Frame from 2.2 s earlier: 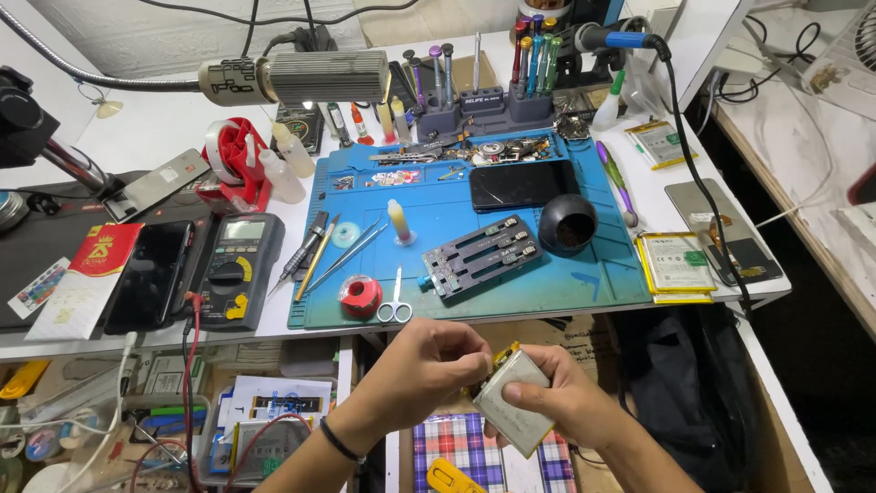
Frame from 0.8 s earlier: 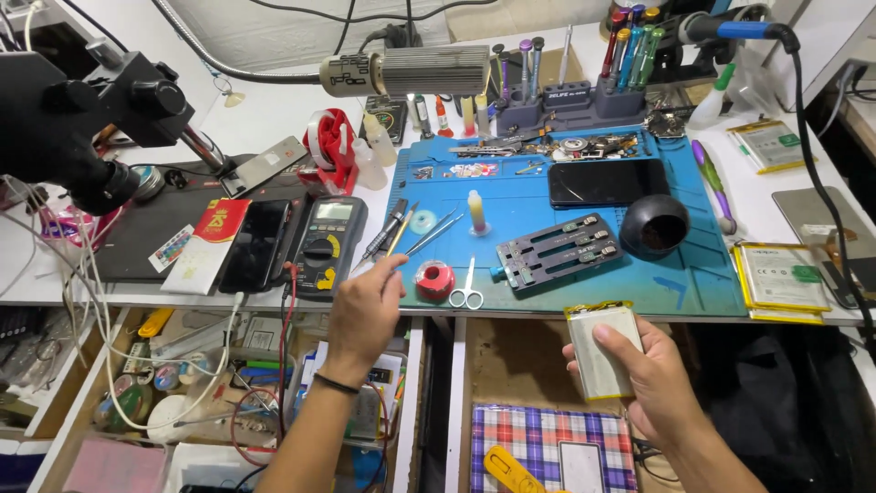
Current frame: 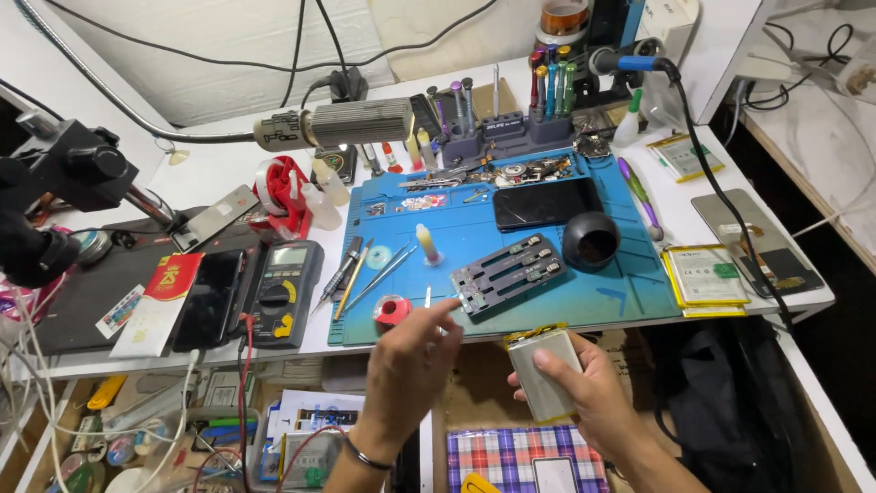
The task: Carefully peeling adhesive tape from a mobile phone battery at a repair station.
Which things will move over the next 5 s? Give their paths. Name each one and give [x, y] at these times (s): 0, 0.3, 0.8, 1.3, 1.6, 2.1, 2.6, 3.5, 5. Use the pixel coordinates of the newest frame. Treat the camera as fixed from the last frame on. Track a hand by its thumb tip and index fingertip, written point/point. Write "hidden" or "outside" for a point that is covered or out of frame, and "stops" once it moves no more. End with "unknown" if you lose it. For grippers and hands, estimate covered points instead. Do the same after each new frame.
silver phone battery with yellow tape edges: [546, 374] [538, 382] [539, 387] [532, 394] [534, 398] [538, 399] [535, 398] [541, 387] [532, 415]
left hand: [455, 328]/[458, 307] [507, 360]/[516, 342] [498, 390]/[507, 395] [505, 390]/[515, 393] [508, 396]/[518, 399] [507, 392]/[511, 404] [506, 384]/[506, 402] [504, 386]/[495, 346] [496, 380]/[504, 386]
right hand: [535, 352]/[529, 347] [523, 371]/[512, 360] [519, 404]/[518, 366] [538, 432]/[519, 372] [539, 436]/[536, 376] [528, 417]/[540, 369] [531, 415]/[509, 384] [529, 371]/[515, 357] [518, 383]/[506, 396]

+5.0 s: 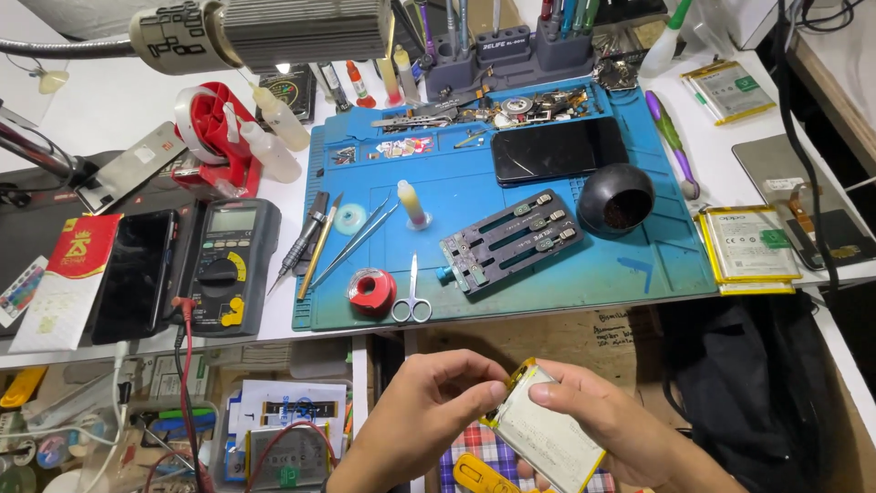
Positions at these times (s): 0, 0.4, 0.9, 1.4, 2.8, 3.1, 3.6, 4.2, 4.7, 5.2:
silver phone battery with yellow tape edges: [546, 427] [542, 427] [547, 436] [550, 428] [554, 393] [553, 421] [560, 408] [557, 396] [551, 398] [549, 434]
left hand: [503, 390]/[511, 394] [501, 378]/[496, 387] [510, 382]/[502, 401] [496, 380]/[499, 378] [528, 353]/[500, 377] [505, 380]/[509, 392] [520, 377]/[506, 384] [518, 352]/[510, 382] [502, 359]/[490, 379] [501, 392]/[498, 402]
right hand: [527, 385]/[510, 395] [521, 388]/[506, 394] [532, 401]/[502, 367] [530, 389]/[508, 357] [542, 377]/[510, 368] [544, 395]/[513, 388] [540, 377]/[514, 365] [539, 378]/[515, 370] [535, 386]/[518, 385] [541, 412]/[502, 391]

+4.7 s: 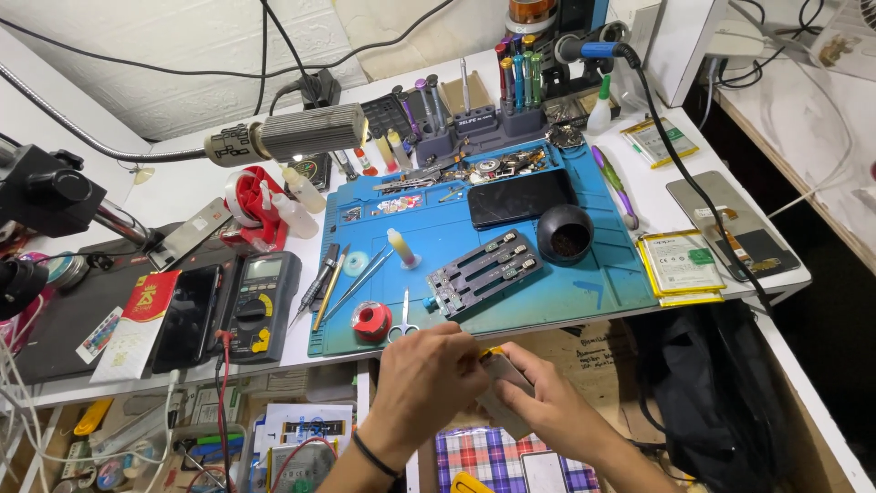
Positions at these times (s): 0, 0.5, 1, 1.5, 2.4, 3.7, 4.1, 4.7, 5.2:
silver phone battery with yellow tape edges: [508, 392] [503, 418] [506, 401] [508, 397] [509, 405] [509, 409] stops
left hand: [467, 362]/[457, 378] [461, 383]/[460, 393] [477, 367]/[463, 373] [460, 379]/[467, 370] [479, 384]/[463, 364] [478, 383]/[477, 378] [468, 377]/[472, 389] [469, 380]/[475, 392] [484, 358]/[480, 374]
right hand: [494, 382]/[482, 383] [494, 399]/[469, 389] [493, 379]/[478, 375] [491, 376]/[474, 369] [496, 382]/[474, 371] [492, 399]/[476, 394] stops

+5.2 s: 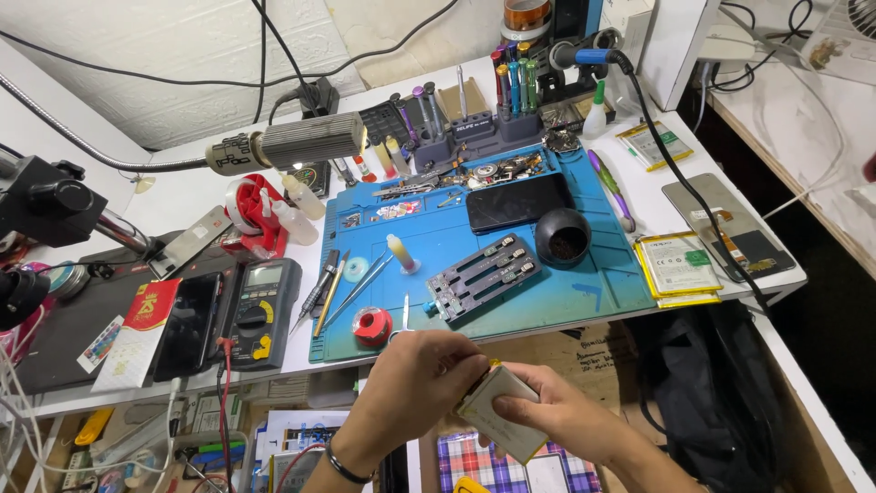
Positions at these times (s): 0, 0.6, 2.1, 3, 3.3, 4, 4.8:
left hand: [484, 360]/[480, 376] [474, 357]/[482, 379] [464, 386]/[472, 396] [453, 394]/[465, 402] [450, 395]/[463, 407] [457, 398]/[464, 402] [455, 394]/[464, 409]
right hand: [491, 399]/[473, 398] [495, 405]/[474, 401] [496, 394]/[486, 396] [493, 399]/[480, 406] [485, 401]/[477, 409] [485, 400]/[478, 410] [488, 418]/[474, 414]

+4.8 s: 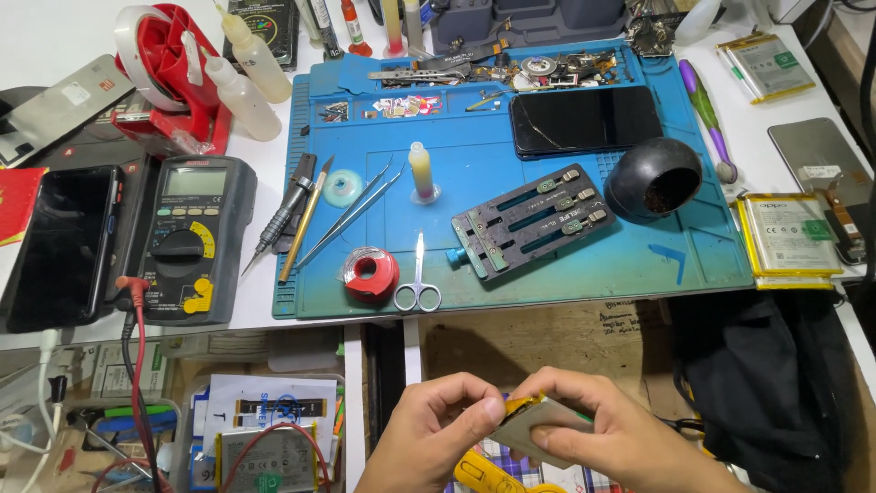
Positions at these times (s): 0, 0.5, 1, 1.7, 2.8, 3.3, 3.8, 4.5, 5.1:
silver phone battery with yellow tape edges: [543, 429] [556, 418] [568, 429] [552, 442] [558, 432] [553, 429] [558, 418] [562, 425] [546, 434]
left hand: [502, 397]/[509, 414] [515, 405]/[515, 411] [544, 438]/[532, 440] [509, 402]/[512, 411] [509, 405]/[512, 389] [514, 418]/[515, 395] [523, 413]/[520, 419] [519, 421]/[524, 436] [504, 404]/[507, 415]
right hand: [537, 424]/[511, 412] [541, 410]/[518, 407] [548, 435]/[532, 416] [533, 422]/[511, 431] [546, 412]/[518, 425] [534, 407]/[502, 409] [531, 421]/[514, 413] [553, 435]/[533, 393] [524, 419]/[520, 421]

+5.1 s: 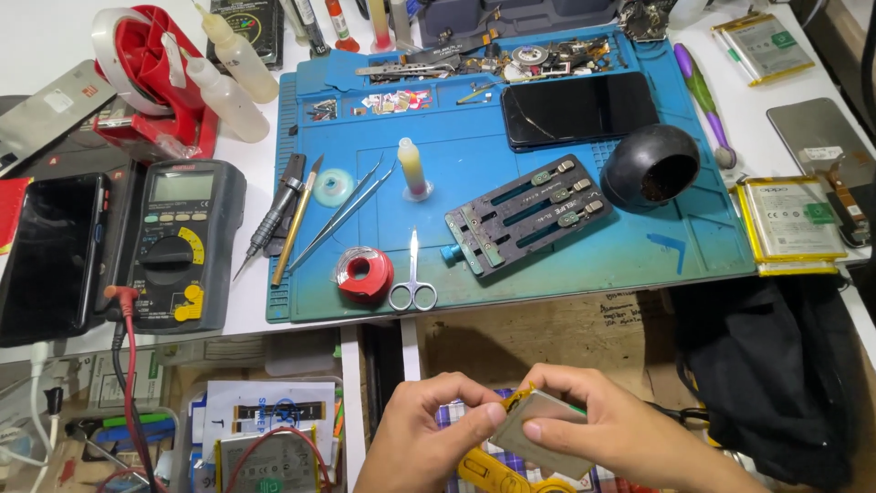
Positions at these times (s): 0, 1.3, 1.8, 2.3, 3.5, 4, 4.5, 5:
silver phone battery with yellow tape edges: [545, 431] [536, 391] [553, 403] [546, 437] [553, 436] [564, 408] [561, 414] [557, 440]
left hand: [501, 403]/[505, 413] [511, 399]/[503, 368] [541, 432]/[524, 434] [503, 410]/[500, 388] [512, 407]/[515, 418] [519, 421]/[519, 414] [520, 415]/[512, 414] [506, 405]/[508, 429]
right hand: [522, 417]/[518, 419] [526, 392]/[524, 386] [575, 423]/[553, 401] [538, 419]/[536, 425] [535, 420]/[536, 427] [534, 418]/[532, 423] [531, 415]/[524, 423] [532, 417]/[529, 429]

